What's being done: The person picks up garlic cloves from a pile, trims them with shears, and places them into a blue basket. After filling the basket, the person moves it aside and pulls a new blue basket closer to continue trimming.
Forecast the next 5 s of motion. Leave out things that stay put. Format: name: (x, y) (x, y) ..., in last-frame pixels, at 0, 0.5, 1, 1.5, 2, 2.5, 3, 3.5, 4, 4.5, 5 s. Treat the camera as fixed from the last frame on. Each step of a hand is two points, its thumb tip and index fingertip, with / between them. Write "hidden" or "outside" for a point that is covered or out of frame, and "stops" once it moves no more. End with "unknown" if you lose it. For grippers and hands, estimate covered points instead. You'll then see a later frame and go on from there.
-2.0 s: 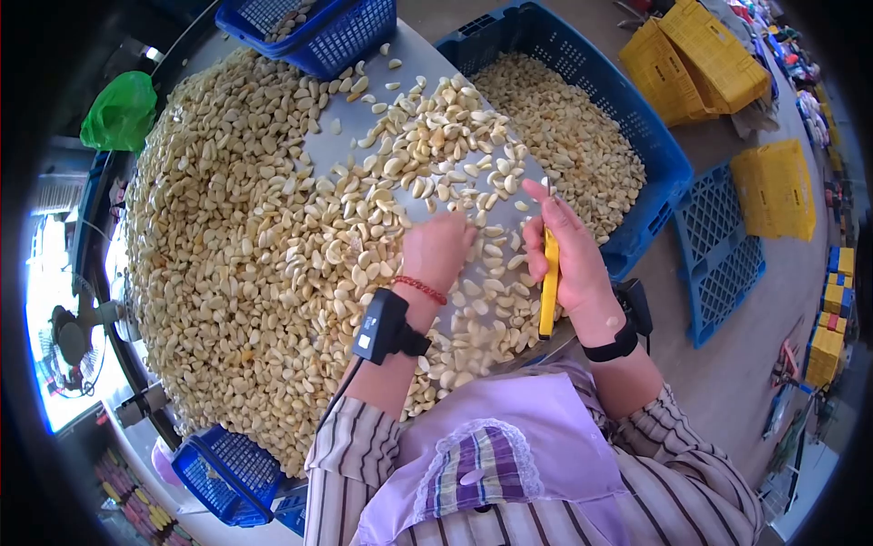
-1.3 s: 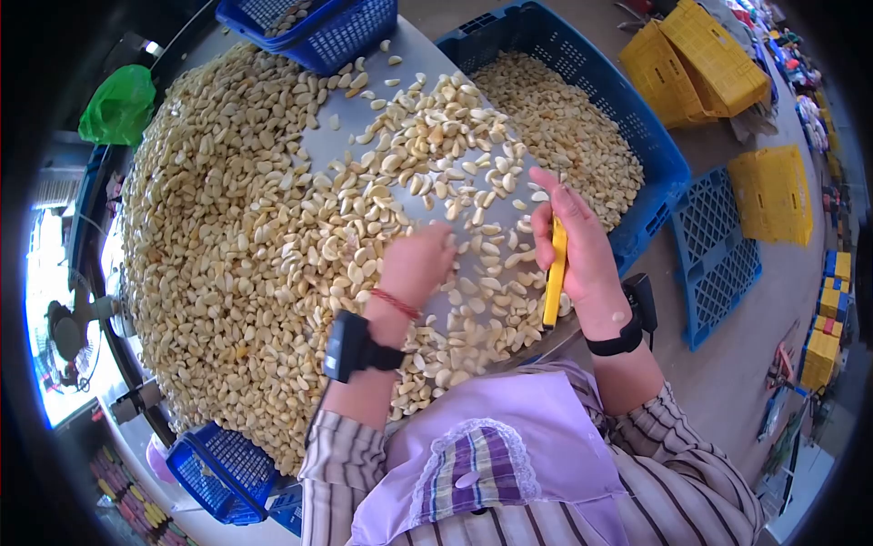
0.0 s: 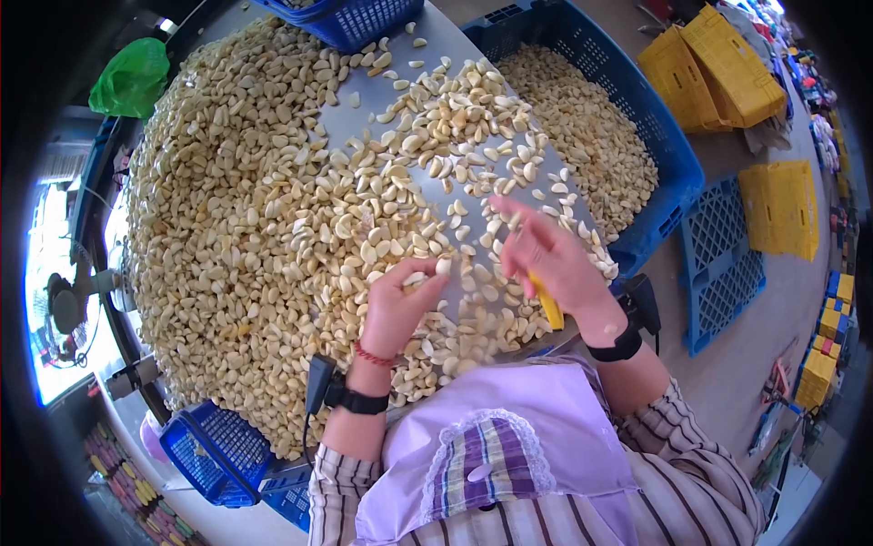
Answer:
yellow utility knife: (544, 293) (458, 322) (501, 291) (464, 316) (425, 329) (424, 323) (441, 344) (456, 320) (468, 301) (466, 290) (480, 285)
peeled garlic clove: (443, 268) (424, 316) hidden hidden hidden hidden hidden hidden hidden hidden hidden
peeled garlic clove: hidden hidden hidden hidden hidden (374, 315) (360, 358) hidden hidden hidden hidden
left hand: (442, 278)/(439, 271) (416, 333)/(409, 321) (165, 459)/(165, 457) (343, 350)/(332, 335) (366, 336)/(359, 326) (373, 334)/(368, 322) (357, 363)/(349, 360) (354, 288)/(340, 280) (377, 208)/(372, 197) (292, 216)/(290, 216) (285, 246)/(284, 232)
right hand: (510, 239)/(495, 207) (430, 340)/(403, 286) (474, 235)/(455, 220) (426, 263)/(413, 254) (388, 326)/(386, 306) (396, 342)/(385, 290) (398, 337)/(380, 309) (413, 289)/(398, 280) (434, 253)/(418, 249) (437, 236)/(422, 235) (456, 221)/(438, 223)

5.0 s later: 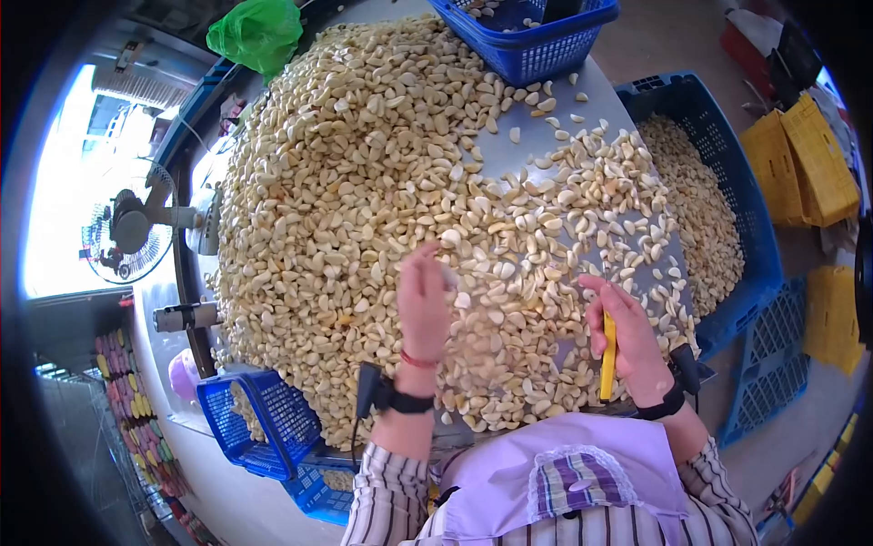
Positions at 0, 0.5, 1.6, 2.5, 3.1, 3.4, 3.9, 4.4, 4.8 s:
yellow utility knife: (608, 348) (589, 361) (581, 344) (597, 360) (609, 357) (602, 356) (584, 352) (632, 334) (637, 325)
peeled garlic clove: hidden hidden hidden hidden hidden (520, 289) (563, 319) hidden hidden
left hand: (439, 262)/(439, 248) (461, 241)/(454, 236) (540, 336)/(537, 314) (458, 301)/(452, 294) (512, 278)/(499, 273) (515, 297)/(513, 287) (545, 338)/(532, 324) (461, 240)/(469, 236) (533, 258)/(528, 246)
right hand: (606, 289)/(584, 284) (576, 314)/(557, 306) (559, 350)/(556, 293) (591, 309)/(570, 285) (607, 301)/(583, 285) (594, 321)/(577, 292) (563, 359)/(559, 298) (654, 273)/(618, 262) (651, 270)/(658, 238)

